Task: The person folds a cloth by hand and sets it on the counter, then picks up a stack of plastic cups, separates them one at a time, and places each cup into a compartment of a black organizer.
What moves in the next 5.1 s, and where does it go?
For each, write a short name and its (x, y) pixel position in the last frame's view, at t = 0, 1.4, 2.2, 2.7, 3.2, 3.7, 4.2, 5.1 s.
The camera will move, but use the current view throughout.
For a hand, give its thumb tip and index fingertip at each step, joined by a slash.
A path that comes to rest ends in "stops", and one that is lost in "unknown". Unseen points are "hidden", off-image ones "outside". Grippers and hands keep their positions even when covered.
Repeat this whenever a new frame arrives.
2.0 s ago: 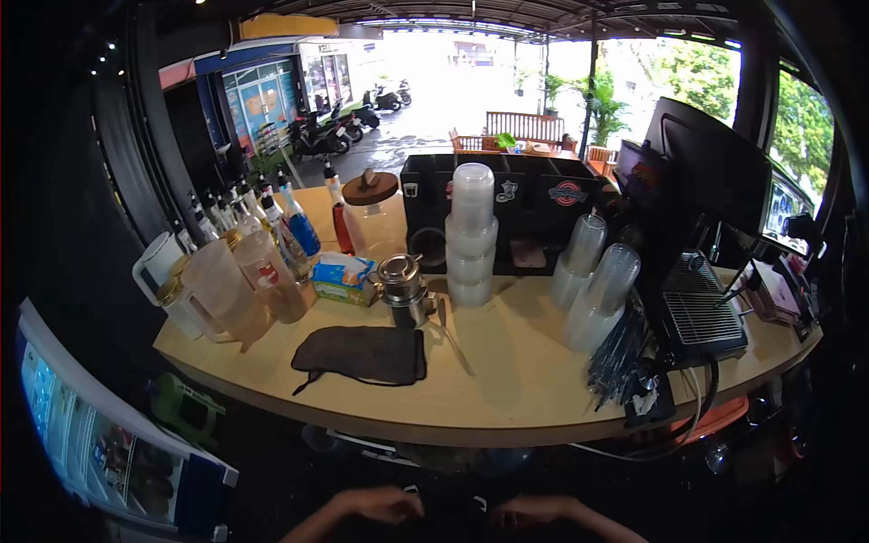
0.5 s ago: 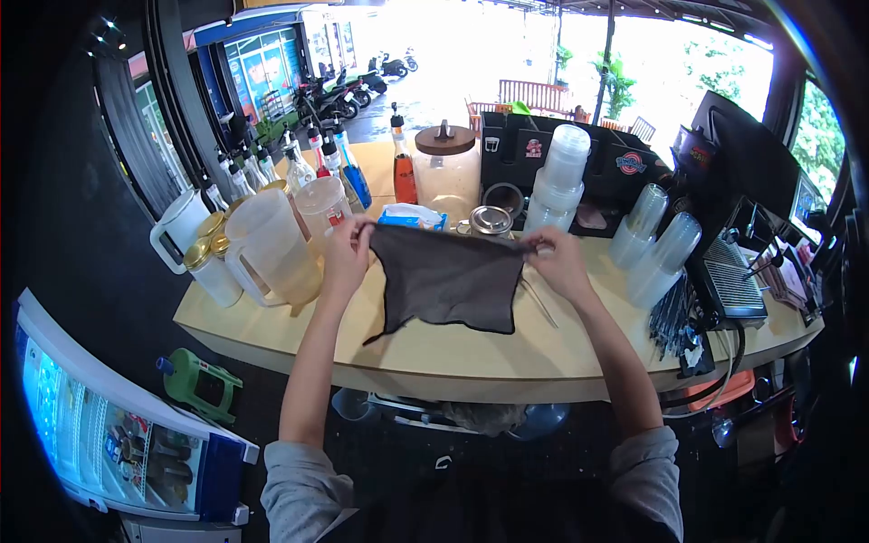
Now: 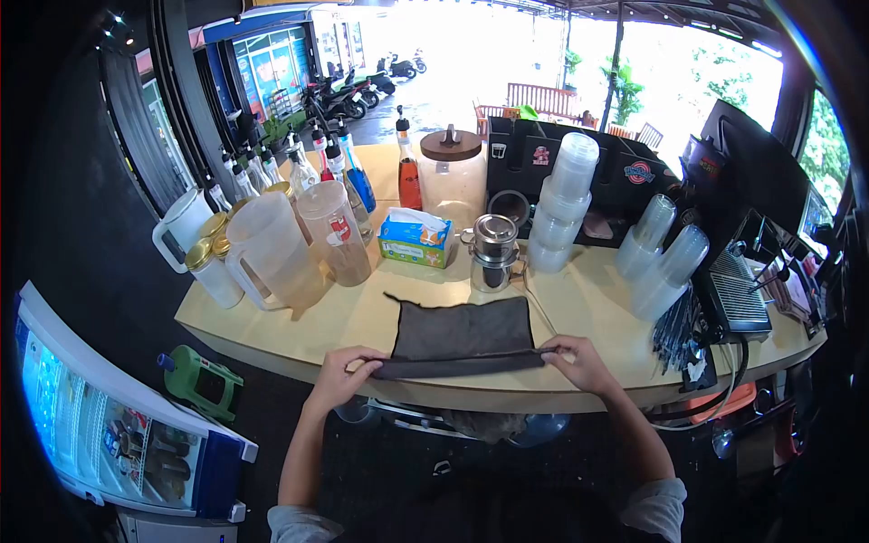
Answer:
dark grey cloth: (462, 339) (486, 324) (448, 293) (446, 321) stops
clear plastic cups: (558, 221) (558, 221) (558, 221) (558, 221) (558, 221) (558, 221) (557, 221) (578, 224)
clear plastic cups: (553, 240) (553, 240) (553, 240) (553, 240) (553, 240) (553, 240) (552, 240) (572, 249)
stack of clear plastic cups: (547, 258) (547, 258) (547, 258) (547, 258) (547, 258) (547, 258) (547, 259) (569, 274)
left hand: (377, 360)/(380, 354) (478, 298)/(481, 259) (417, 314)/(415, 302) (456, 344)/(450, 312) (443, 337)/(435, 306) (528, 307)/(528, 274) (584, 238)/(531, 207) (596, 258)/(565, 229)
right hand: (546, 352)/(543, 347) (478, 288)/(480, 260) (479, 316)/(477, 294) (455, 341)/(463, 305) (453, 335)/(465, 303) (545, 327)/(550, 327) (608, 309)/(612, 294) (605, 300)/(611, 281)

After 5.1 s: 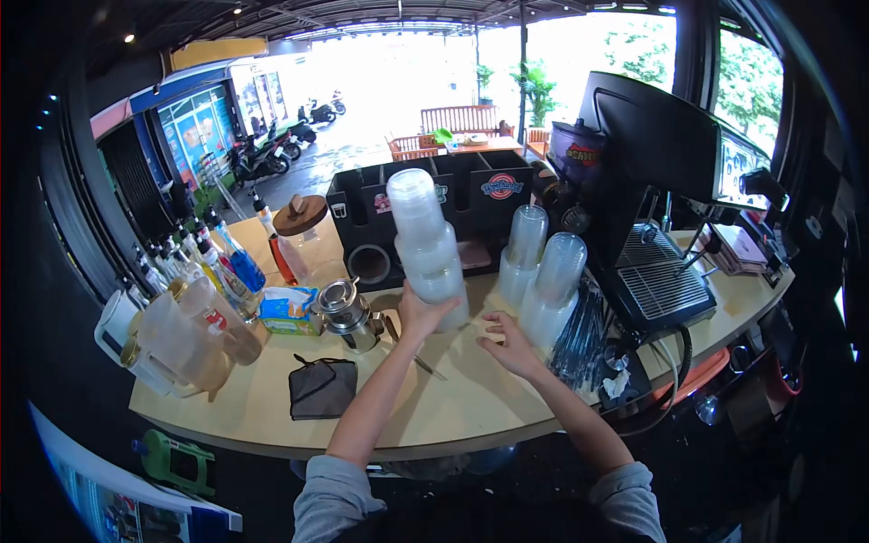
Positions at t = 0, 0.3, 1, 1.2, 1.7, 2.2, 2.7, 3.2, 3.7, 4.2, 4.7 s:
clear plastic cups: (418, 213) (485, 237) (500, 259) (502, 259) (505, 255) (510, 213) (400, 232) (317, 200) (345, 151) (352, 171) (360, 189)
clear plastic cups: (432, 265) (481, 290) (491, 310) (492, 309) (496, 306) (499, 284) (503, 255) stops
clear plastic cups: (439, 289) (481, 314) hidden hidden hidden hidden hidden hidden hidden hidden hidden
stack of clear plastic cups: (447, 314) (480, 339) (489, 348) (491, 347) (494, 345) stops
left hand: (458, 297)/(421, 272) (498, 329)/(465, 293) (503, 331)/(463, 257) (512, 320)/(476, 250) (516, 315)/(488, 261) (516, 315)/(488, 259) (445, 268)/(394, 203) (336, 243)/(274, 189) (344, 222)/(327, 187) (347, 234)/(330, 188) (346, 237)/(329, 187)
right hand: (475, 339)/(483, 316) (498, 336)/(518, 299) (493, 314)/(535, 236) (487, 317)/(521, 233) (489, 308)/(521, 241) (492, 276)/(522, 206) (422, 307)/(428, 197) (311, 226)/(331, 154) (337, 142)/(351, 108) (343, 175)/(347, 147) (351, 190)/(360, 178)

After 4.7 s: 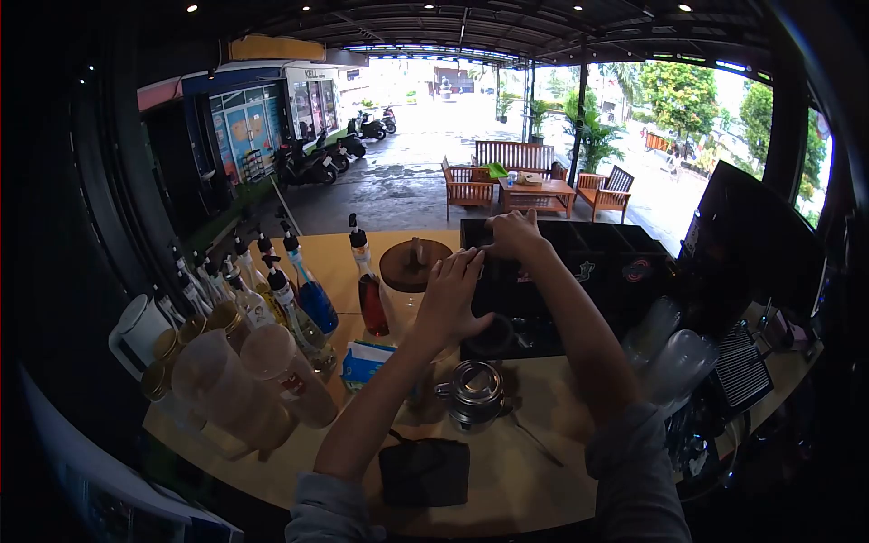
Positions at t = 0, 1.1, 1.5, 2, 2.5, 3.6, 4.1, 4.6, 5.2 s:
clear plastic cups: (489, 244) (503, 260) (510, 268) (510, 268) (510, 268) (510, 268) (510, 268) (510, 268) hidden
clear plastic cups: (678, 362) (678, 362) (654, 367) (658, 369) (657, 369) (669, 365) (720, 340) (654, 411) (526, 320)
clear plastic cups: hidden (662, 428) (657, 427) hidden hidden hidden (654, 399) (673, 372) (673, 372)
left hand: (490, 311)/(480, 247) (628, 369)/(622, 323) (648, 428)/(622, 358) (654, 423)/(640, 368) (653, 422)/(640, 365) (658, 423)/(647, 365) (653, 422)/(640, 356) (669, 441)/(658, 358) (518, 376)/(480, 306)
right hand: (485, 247)/(493, 232) (653, 333)/(662, 319) (688, 399)/(709, 355) (645, 423)/(676, 351) (645, 421)/(673, 356) (650, 409)/(682, 357) (692, 395)/(723, 323) (619, 448)/(673, 359) (531, 337)/(572, 255)

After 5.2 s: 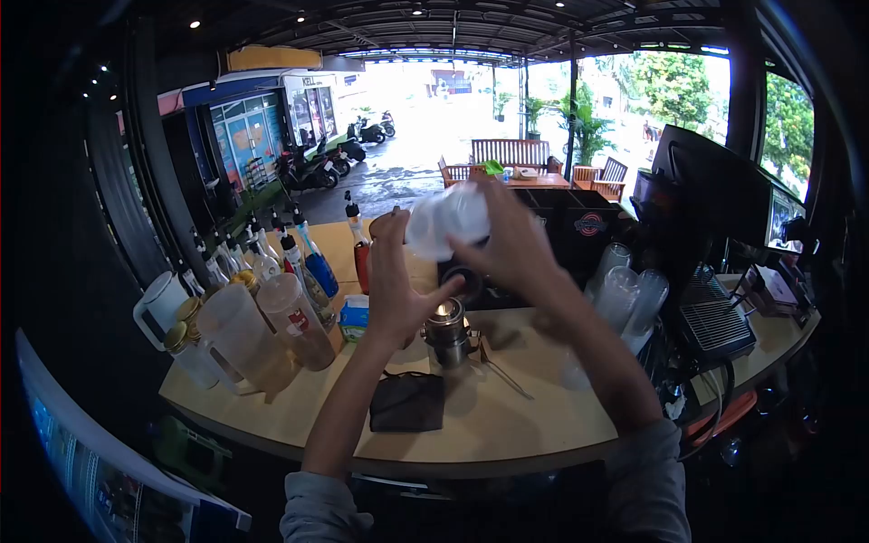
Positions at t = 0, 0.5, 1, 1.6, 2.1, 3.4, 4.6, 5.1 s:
clear plastic cups: (447, 221) (459, 178) (453, 187) (455, 208) (454, 209) (470, 214) stops
clear plastic cups: (614, 301) (614, 301) (614, 301) (614, 301) (614, 301) (614, 301) (606, 305) (628, 270)
left hand: (453, 271)/(416, 213) (455, 240)/(436, 205) (453, 242)/(441, 206) (456, 244)/(443, 205) (453, 242)/(442, 206) (590, 336)/(577, 288) (610, 353)/(595, 306) (609, 345)/(594, 288)
right hand: (453, 235)/(477, 179) (451, 166)/(460, 135) (447, 190)/(452, 165) (448, 207)/(458, 194) (459, 214)/(459, 205) (646, 298)/(656, 274) (598, 341)/(623, 294) (613, 307)/(650, 253)

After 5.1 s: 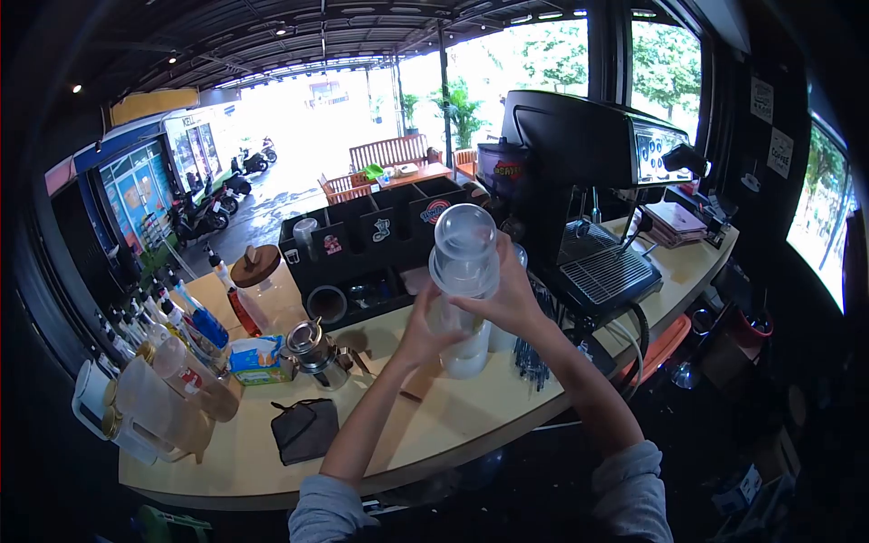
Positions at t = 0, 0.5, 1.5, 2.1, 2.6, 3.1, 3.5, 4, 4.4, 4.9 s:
clear plastic cups: (464, 252) (375, 278) (291, 205) (300, 227) (302, 229) stops
clear cups with yellow logo: (466, 323) (468, 310) (471, 284) (471, 284) (471, 284) (471, 284) (471, 284) (461, 303) stops
left hand: (470, 331)/(442, 277) (407, 294)/(358, 245) (299, 264)/(280, 233) (303, 268)/(284, 234) (296, 262)/(279, 231) (359, 296)/(354, 281) (469, 351)/(424, 301) (478, 351)/(447, 306) unknown
right hand: (454, 295)/(482, 229) (409, 324)/(405, 232) (280, 200)/(274, 171) (292, 228)/(297, 216) (295, 232)/(301, 223) (337, 264)/(345, 255) (485, 300)/(501, 283) (458, 351)/(469, 286) stops

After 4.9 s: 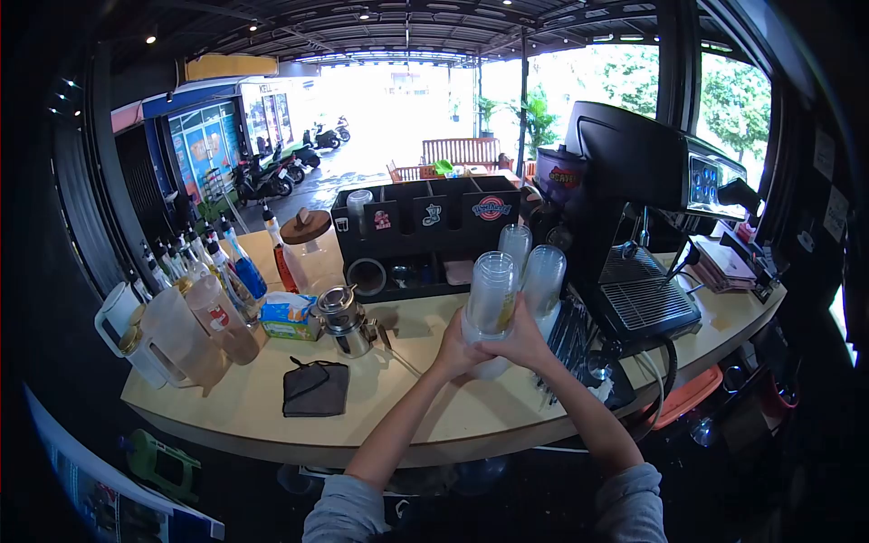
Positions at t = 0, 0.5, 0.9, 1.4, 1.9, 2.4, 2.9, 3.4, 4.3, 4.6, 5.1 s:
clear cups with yellow logo: (492, 296) (488, 247) (382, 295) (319, 331) (317, 328) (330, 325) (330, 287) (379, 253) (406, 187) (408, 202) (409, 205)
stack of clear plastic cups: (489, 364) (487, 341) (484, 325) stops
left hand: (498, 351)/(478, 300) (502, 349)/(478, 298) (388, 332)/(333, 243) (302, 345)/(289, 315) (299, 339)/(298, 313) (314, 336)/(312, 310) (323, 297)/(297, 258) (393, 275)/(361, 211) (380, 239)/(373, 196) stops
right hand: (480, 341)/(502, 286) (479, 300)/(504, 234) (449, 314)/(418, 240) (356, 328)/(343, 315) (341, 326)/(333, 318) (353, 326)/(348, 318) (365, 300)/(375, 264) (376, 273)/(369, 220) (393, 185)/(399, 161) (393, 206)/(401, 183) (403, 210)/(410, 191)

